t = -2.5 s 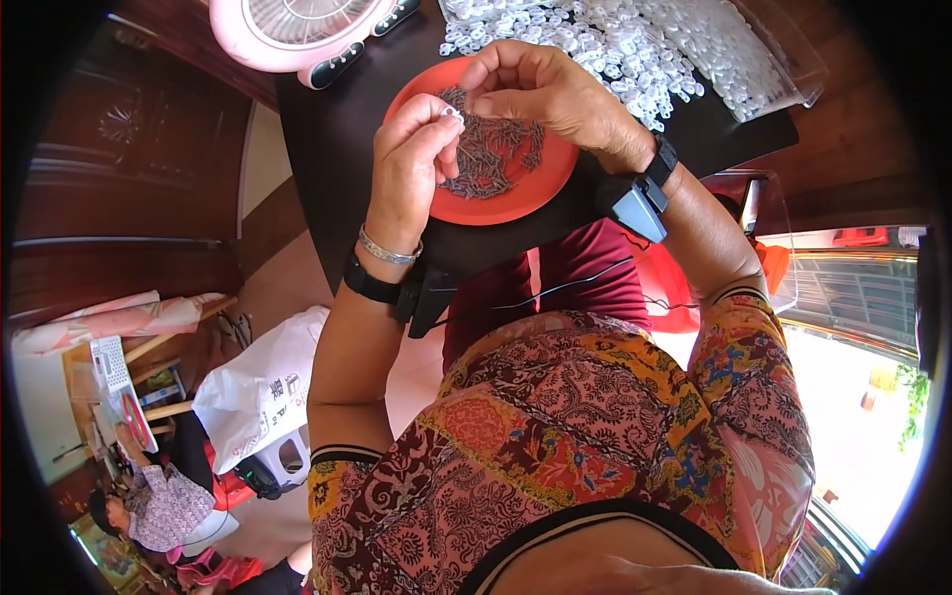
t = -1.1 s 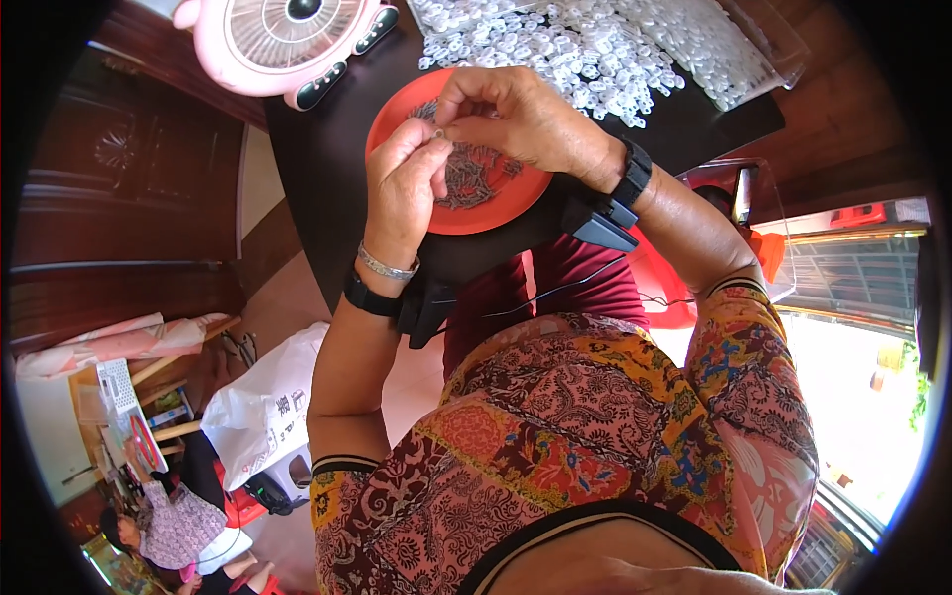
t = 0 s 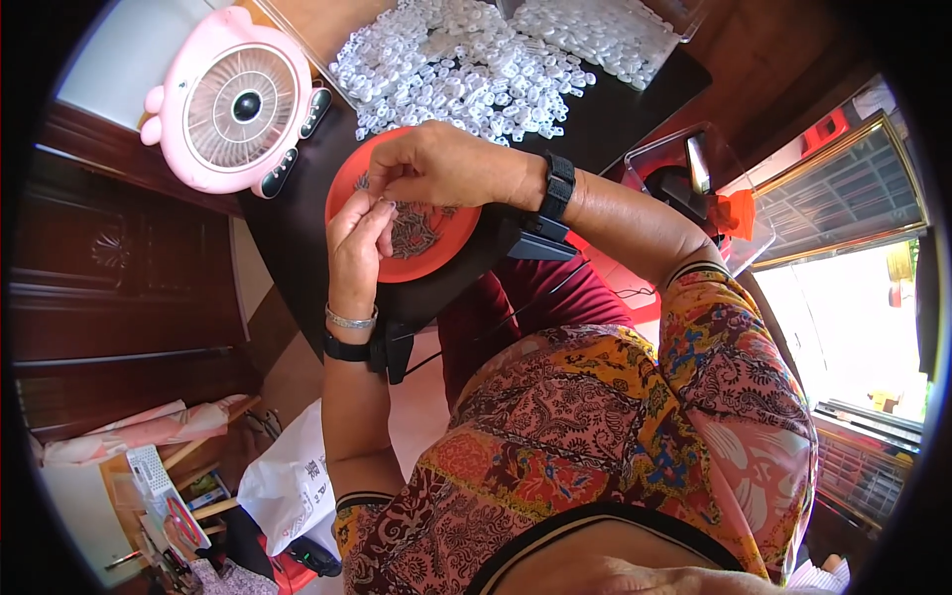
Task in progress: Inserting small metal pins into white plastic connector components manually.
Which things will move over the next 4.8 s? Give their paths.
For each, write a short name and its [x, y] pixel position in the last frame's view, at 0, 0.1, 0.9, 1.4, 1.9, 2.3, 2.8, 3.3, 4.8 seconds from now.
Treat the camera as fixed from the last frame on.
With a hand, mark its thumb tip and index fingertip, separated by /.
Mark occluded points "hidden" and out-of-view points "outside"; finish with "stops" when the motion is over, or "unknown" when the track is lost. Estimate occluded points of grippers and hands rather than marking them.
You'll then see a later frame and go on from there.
white plastic connector cap: hidden hidden hidden [451, 77] [420, 81] [366, 153] [365, 179] [369, 183] [368, 198]
left hand: [385, 200]/[393, 215] [384, 199]/[393, 214] [357, 201]/[374, 215] [363, 201]/[374, 215] [359, 198]/[374, 213] [347, 195]/[364, 204] [358, 198]/[373, 211] [361, 200]/[373, 213] [348, 199]/[369, 198]
right hand: [392, 200]/[384, 189] [390, 198]/[383, 186] [460, 78]/[462, 70] [457, 78]/[455, 74] [426, 83]/[416, 82] [376, 150]/[359, 150] [376, 176]/[359, 175] [378, 182]/[364, 180] [373, 221]/[353, 193]

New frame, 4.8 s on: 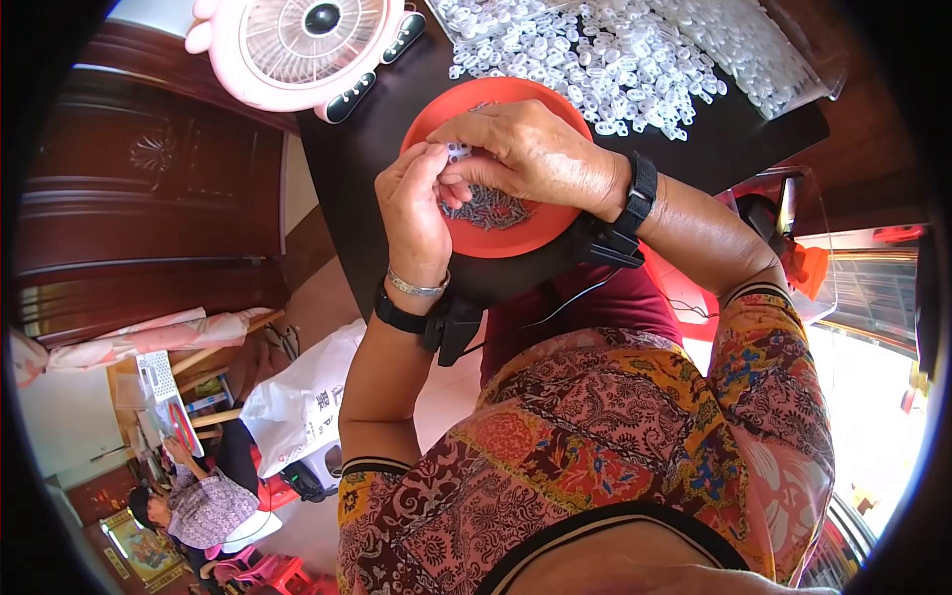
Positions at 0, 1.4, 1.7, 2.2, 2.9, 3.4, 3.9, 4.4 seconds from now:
white plastic connector cap: [458, 150] [444, 142] [445, 143] [453, 145] [456, 145] [463, 155] [514, 52] outside
left hand: [434, 145]/[459, 150] [436, 147]/[451, 157] [432, 146]/[446, 157] [445, 150]/[455, 164] [446, 148]/[458, 165] [439, 153]/[456, 175] [447, 154]/[461, 180] [431, 151]/[449, 173]
right hand: [459, 178]/[441, 140] [464, 163]/[442, 141] [466, 160]/[445, 141] [470, 162]/[448, 144] [463, 175]/[441, 144] [465, 186]/[454, 157] [466, 178]/[476, 175] outside

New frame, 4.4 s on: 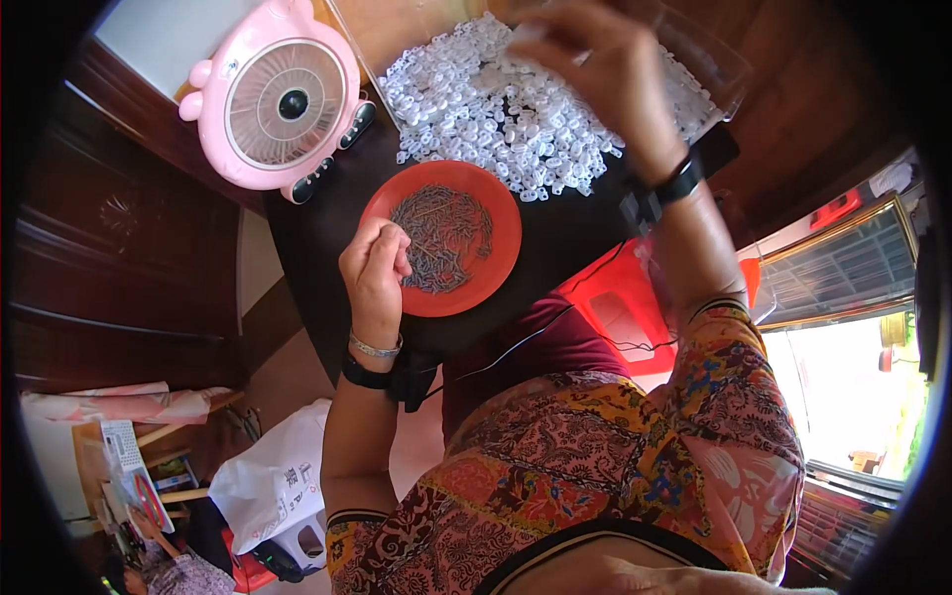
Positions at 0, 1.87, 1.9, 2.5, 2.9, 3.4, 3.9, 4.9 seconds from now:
left hand: [396, 220]/[410, 239] [417, 210]/[427, 219] [416, 211]/[426, 220] [397, 212]/[412, 224] [401, 210]/[416, 218] [403, 210]/[418, 223] [408, 212]/[419, 229] [410, 221]/[418, 239]
right hand: [538, 47]/[542, 23] [416, 202]/[414, 196] [417, 203]/[414, 197] [473, 231]/[470, 227] [466, 230]/[463, 223] [427, 186]/[419, 186] [413, 192]/[417, 205] [414, 212]/[419, 215]

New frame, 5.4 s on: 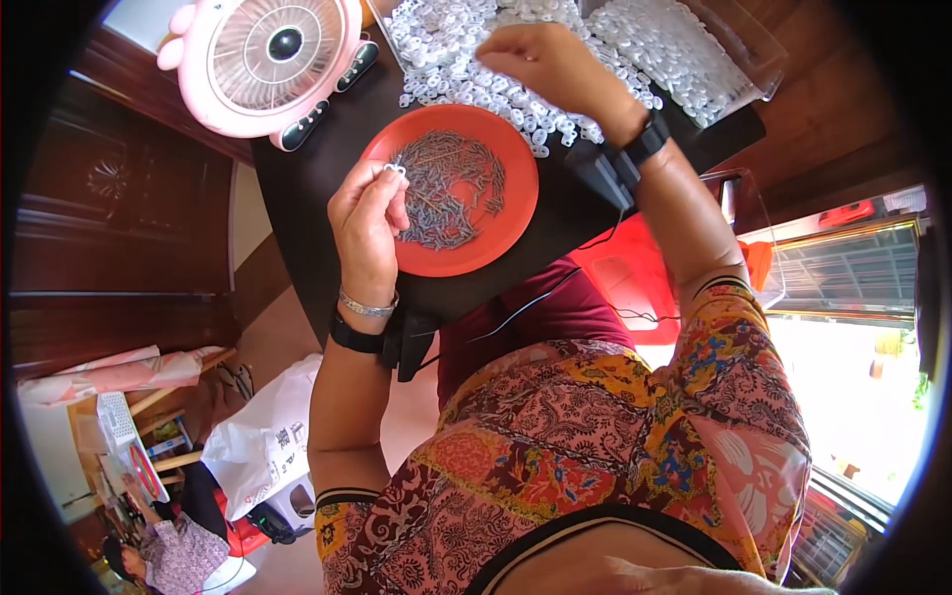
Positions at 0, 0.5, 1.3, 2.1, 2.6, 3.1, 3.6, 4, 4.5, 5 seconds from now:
white plastic connector cap: hidden hidden [394, 141] [395, 166] [396, 155] [396, 145] [394, 154] [393, 155] [403, 168] [403, 170]
right hand: [484, 66]/[480, 56] [536, 95]/[537, 87] [408, 132]/[394, 130] [404, 157]/[392, 158] unknown

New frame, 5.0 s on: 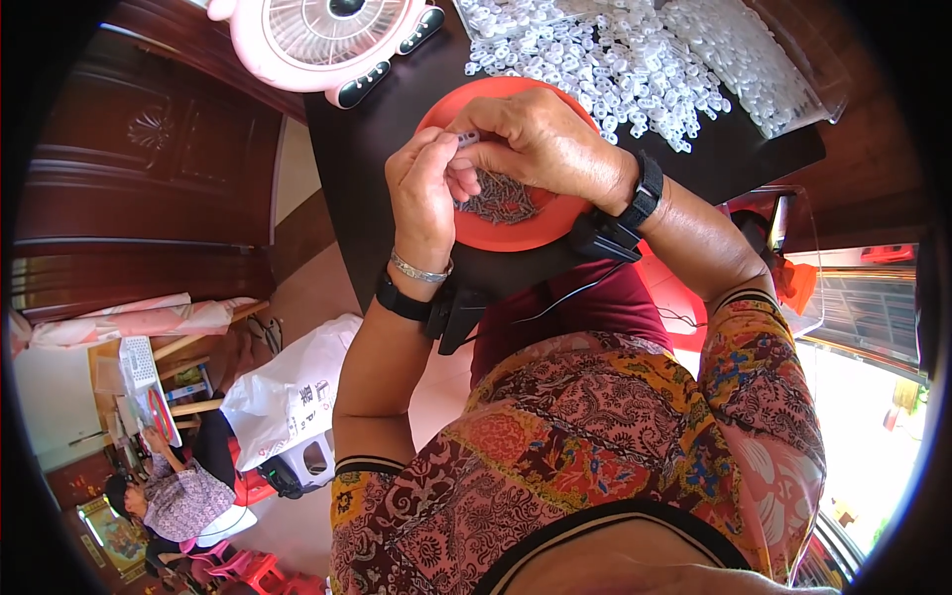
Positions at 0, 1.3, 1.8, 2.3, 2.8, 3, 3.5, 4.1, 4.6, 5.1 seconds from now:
white plastic connector: hidden hidden hidden hidden hidden hidden [478, 136] [463, 135] stops
left hand: [445, 133]/[469, 147] [442, 145]/[470, 158] [444, 133]/[467, 157] [456, 137]/[475, 161] [466, 138]/[480, 163] [465, 137]/[481, 161] [459, 134]/[498, 153] [452, 134]/[468, 143] stops
right hand: [466, 159]/[457, 135] [469, 178]/[473, 152] unknown

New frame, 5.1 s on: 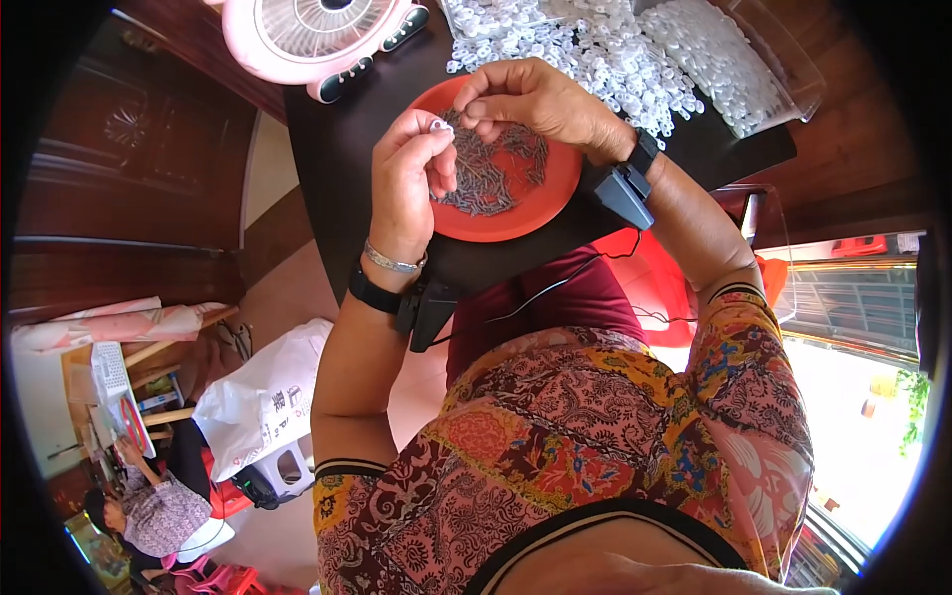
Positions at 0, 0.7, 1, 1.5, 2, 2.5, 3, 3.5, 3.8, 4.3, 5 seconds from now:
white plastic connector: [440, 126] [420, 119] [427, 121] [427, 121] [425, 118] [438, 126] [458, 132] [467, 142] [471, 149] [463, 137] [462, 132]
left hand: [439, 130]/[447, 137] [421, 120]/[428, 128] [428, 123]/[434, 130] [426, 122]/[435, 130] [422, 121]/[433, 128] [439, 128]/[446, 139] [452, 130]/[462, 151] [458, 139]/[461, 162] [468, 144]/[471, 162] [455, 134]/[461, 152] [457, 132]/[462, 150]
right hand: [472, 108]/[460, 111] [498, 160]/[496, 154] [506, 179]/[504, 171] [520, 164]/[511, 157] [513, 183]/[509, 176] [473, 118]/[460, 115] [469, 112]/[463, 126] [470, 128]/[470, 138] [468, 137]/[474, 142] [569, 68]/[564, 63] [558, 67]/[557, 63]

